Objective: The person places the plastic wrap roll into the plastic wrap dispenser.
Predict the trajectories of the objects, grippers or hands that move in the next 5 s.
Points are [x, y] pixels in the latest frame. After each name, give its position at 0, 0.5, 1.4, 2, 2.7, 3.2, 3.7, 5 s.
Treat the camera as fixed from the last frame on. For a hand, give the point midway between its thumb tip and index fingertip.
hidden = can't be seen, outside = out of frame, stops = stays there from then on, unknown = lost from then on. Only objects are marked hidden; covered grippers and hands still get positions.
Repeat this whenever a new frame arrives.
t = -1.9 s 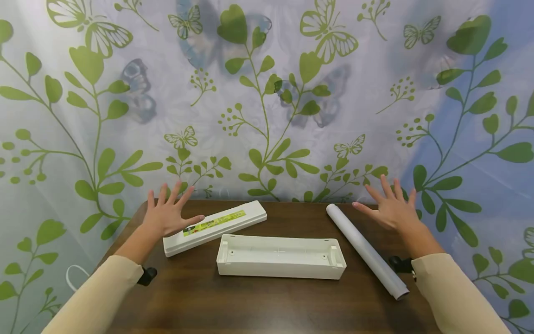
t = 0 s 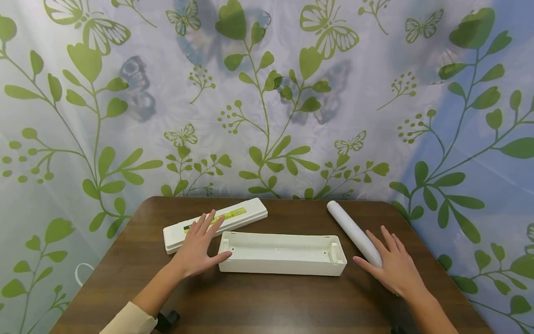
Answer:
left hand: [230, 235] [234, 240] [232, 245] stops
right hand: [367, 245] [373, 253] [377, 253] [376, 253] [376, 254] [376, 255] [375, 256] [372, 251]

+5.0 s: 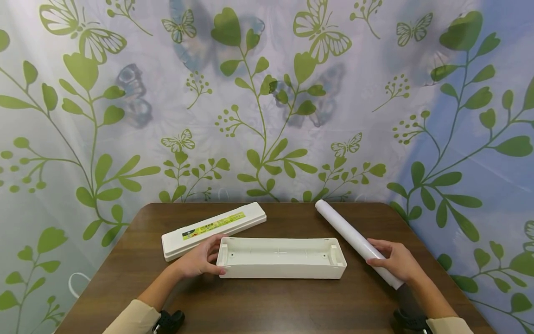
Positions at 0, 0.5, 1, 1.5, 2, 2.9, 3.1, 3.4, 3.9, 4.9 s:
plastic wrap roll: [357, 242] [353, 237] [351, 232] [347, 227] [342, 224] [332, 223] [329, 223] [324, 223] [315, 225] [301, 232]
right hand: [371, 253] [368, 248] [369, 242] [366, 236] [362, 233] [352, 233] [350, 233] [346, 233] [338, 233] [326, 238]

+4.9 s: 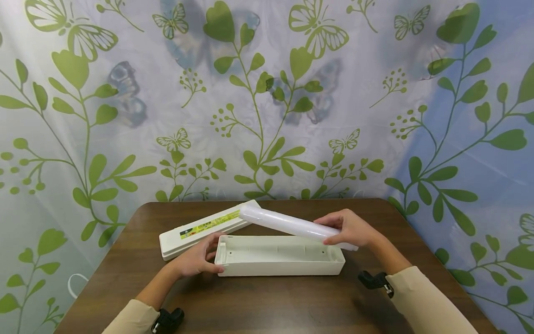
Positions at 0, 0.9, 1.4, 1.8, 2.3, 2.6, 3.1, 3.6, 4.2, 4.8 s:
plastic wrap roll: [298, 228] [285, 235] [277, 237] [275, 238] [276, 244] [275, 246] stops
right hand: [323, 234] [311, 239] [305, 238] [302, 240] [303, 245] [301, 248] stops

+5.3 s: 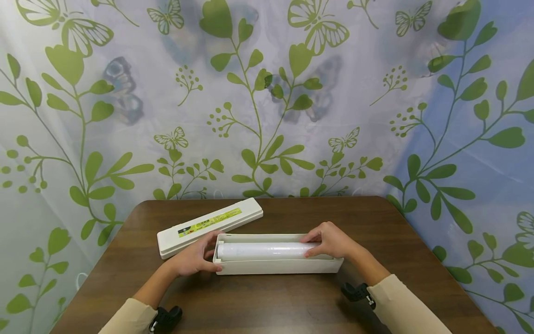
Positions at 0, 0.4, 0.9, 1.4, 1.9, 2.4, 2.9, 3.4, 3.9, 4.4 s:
left hand: [227, 251] [227, 252] [228, 252] [228, 253] [228, 252] [228, 251] [228, 252] [227, 251] [221, 251] [206, 248]
right hand: [306, 251] [307, 249] [314, 246] [324, 243] [338, 240] [341, 240] [342, 243] [340, 246] stops

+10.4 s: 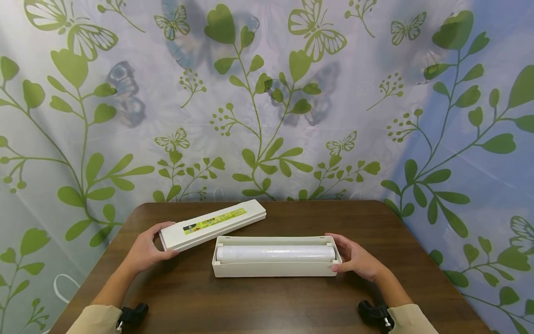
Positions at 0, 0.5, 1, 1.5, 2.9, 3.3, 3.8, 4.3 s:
white dispenser lid with yellow-green label: [214, 225] [216, 223] [221, 220] [226, 217] [255, 226] [260, 227] [264, 231] [268, 237]
left hand: [180, 239] [182, 239] [185, 237] [188, 235] [209, 242] [213, 243] [216, 245] [218, 246]
right hand: [333, 252] [333, 251] [333, 251] [334, 251] [332, 230] [326, 224] [325, 220] [324, 226]

